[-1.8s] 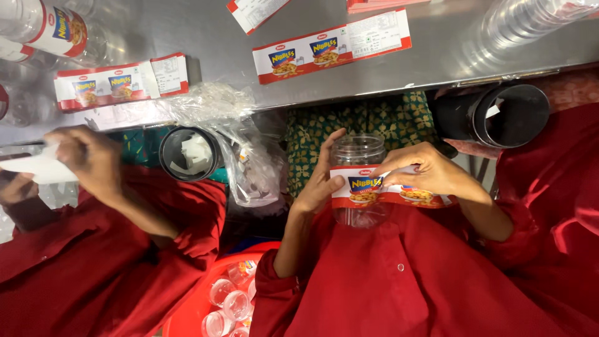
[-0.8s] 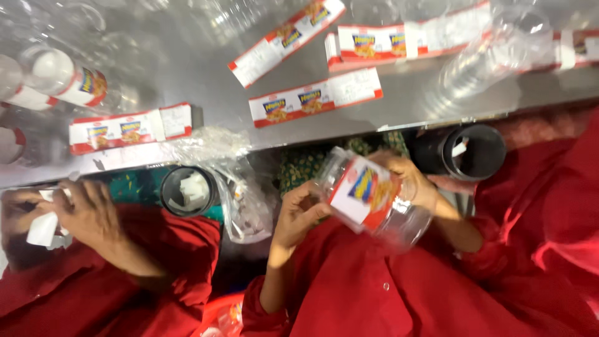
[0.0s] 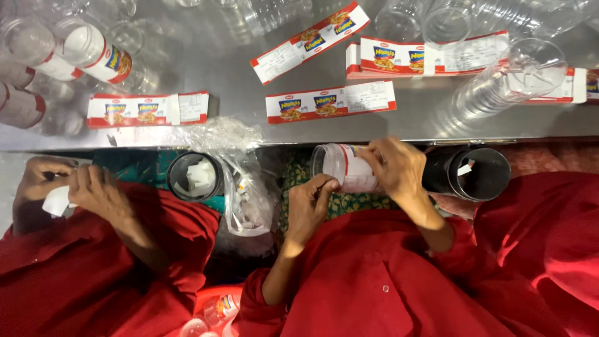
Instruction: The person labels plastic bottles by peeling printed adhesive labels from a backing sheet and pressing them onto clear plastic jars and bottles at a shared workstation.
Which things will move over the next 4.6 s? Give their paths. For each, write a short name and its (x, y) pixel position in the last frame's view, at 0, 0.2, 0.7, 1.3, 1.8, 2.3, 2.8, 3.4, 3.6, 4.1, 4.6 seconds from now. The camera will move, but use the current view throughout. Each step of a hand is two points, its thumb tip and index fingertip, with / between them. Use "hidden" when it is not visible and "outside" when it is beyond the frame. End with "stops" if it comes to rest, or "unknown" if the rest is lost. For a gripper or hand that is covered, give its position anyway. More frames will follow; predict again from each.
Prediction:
clear plastic jar: (351, 168) (318, 180) hidden hidden hidden hidden hidden hidden hidden hidden hidden
red and white Nibbles label: (356, 168) (325, 179) hidden hidden hidden hidden hidden hidden hidden hidden hidden
red and white Nibbles label: (310, 42) (310, 42) (310, 42) (318, 38) (307, 39) (371, 199) (384, 181) (381, 157) (363, 162) (348, 188) (340, 185)
red and white Nibbles label: (330, 102) (330, 102) (317, 122) (336, 108) (329, 114) (337, 102) stops
left hand: (334, 180)/(334, 183) (306, 198)/(304, 196) (235, 303)/(230, 298) (308, 72)/(299, 50) (288, 28)/(276, 29) (363, 185)/(367, 189) (361, 176)/(373, 171) (362, 174)/(359, 159) (360, 184)/(358, 173) (346, 184)/(343, 181) (304, 177)/(313, 180)
right hand: (362, 152)/(371, 149) (358, 136)/(365, 123) (367, 152)/(364, 122) (406, 114)/(400, 95) (395, 116)/(396, 103) (394, 151)/(390, 132) (396, 157)/(399, 135) (382, 172)/(379, 164) (372, 179)/(366, 172) (361, 181)/(354, 178) (352, 177)/(348, 176)

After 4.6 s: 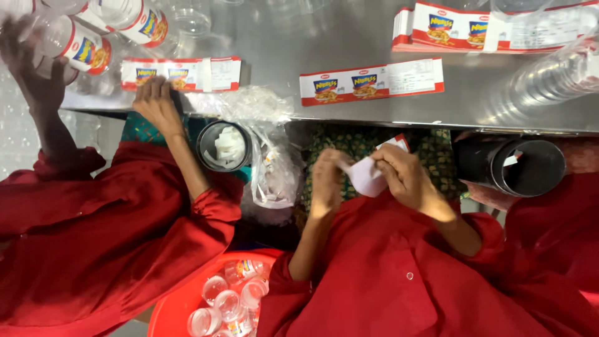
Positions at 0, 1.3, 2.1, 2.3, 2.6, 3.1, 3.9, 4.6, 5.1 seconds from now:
red and white Nibbles label: (373, 171) (490, 146) (430, 153) (410, 151) (404, 140) (423, 150) (403, 171) (433, 137) (473, 142)
left hand: (332, 158)/(340, 161) (408, 52)/(425, 47) (336, 166)/(326, 149) (394, 152)/(386, 122) (394, 129)/(389, 114) (403, 152)/(402, 136) (317, 153)/(325, 155) (412, 135)/(413, 134) (417, 145)/(423, 137)
right hand: (383, 163)/(379, 161) (528, 125)/(538, 116) (468, 141)/(481, 117) (420, 155)/(428, 126) (415, 148)/(417, 140) (416, 153)/(418, 142) (399, 174)/(394, 168) (497, 105)/(456, 103) (512, 126)/(502, 118)

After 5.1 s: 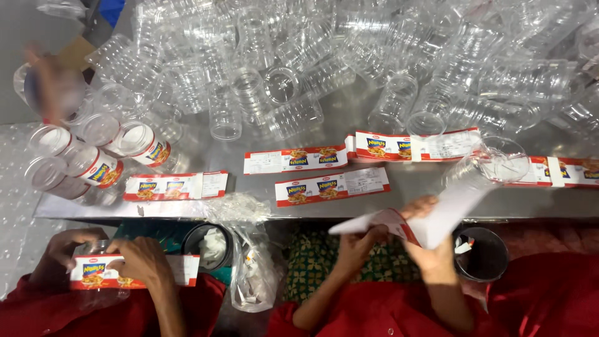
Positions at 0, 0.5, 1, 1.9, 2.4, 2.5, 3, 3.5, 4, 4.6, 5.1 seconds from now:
red and white Nibbles label: (412, 223) (440, 227) (438, 238) (363, 276) (364, 270) (362, 271) (380, 231) (357, 200) (364, 210) (362, 217) hidden
clear plastic jar: (292, 118) (288, 106) (333, 254) (343, 261) (347, 265) (348, 268) (382, 233) (358, 191) (363, 205) (361, 214) (258, 317)
left hand: (374, 230)/(377, 224) (277, 113)/(275, 120) (332, 239)/(320, 221) (337, 262)/(333, 235) (341, 270)/(333, 237) (340, 273)/(332, 240) (338, 239)/(342, 237) (334, 214)/(338, 217) (341, 219)/(344, 228) (340, 228)/(341, 237) (270, 300)/(271, 291)
right hand: (435, 209)/(426, 203) (463, 212)/(459, 206) (446, 239)/(445, 226) (361, 274)/(353, 260) (366, 262)/(367, 253) (370, 256)/(372, 249) (404, 224)/(386, 216) (373, 243)/(374, 233) (375, 227)/(379, 221) (368, 223)/(375, 222) (340, 164)/(330, 150)

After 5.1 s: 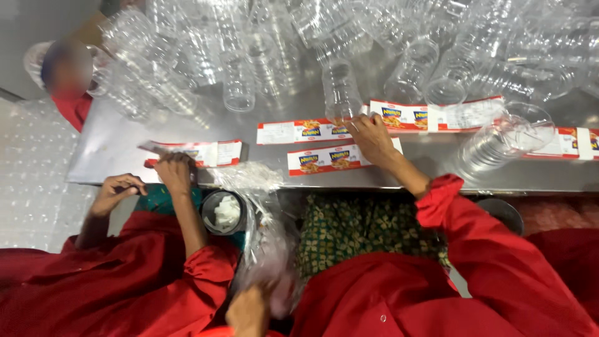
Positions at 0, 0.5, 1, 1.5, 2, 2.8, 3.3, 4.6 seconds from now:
red and white Nibbles label: (307, 131) (300, 127) (335, 131) (409, 140) (415, 162) (389, 186) (338, 199) (364, 153)
left hand: (284, 267)/(286, 259) (262, 281)/(257, 270) (329, 188)/(312, 164) (371, 173)/(365, 168) (384, 198)/(382, 189) (287, 207)/(299, 210) (345, 220)/(335, 202) (380, 203)/(376, 193)
right hand: (359, 137)/(350, 123) (346, 125)/(337, 114) (364, 145)/(349, 142) (403, 186)/(404, 179) (391, 205)/(388, 192) (429, 207)/(422, 197) (376, 210)/(371, 193) (388, 203)/(382, 193)

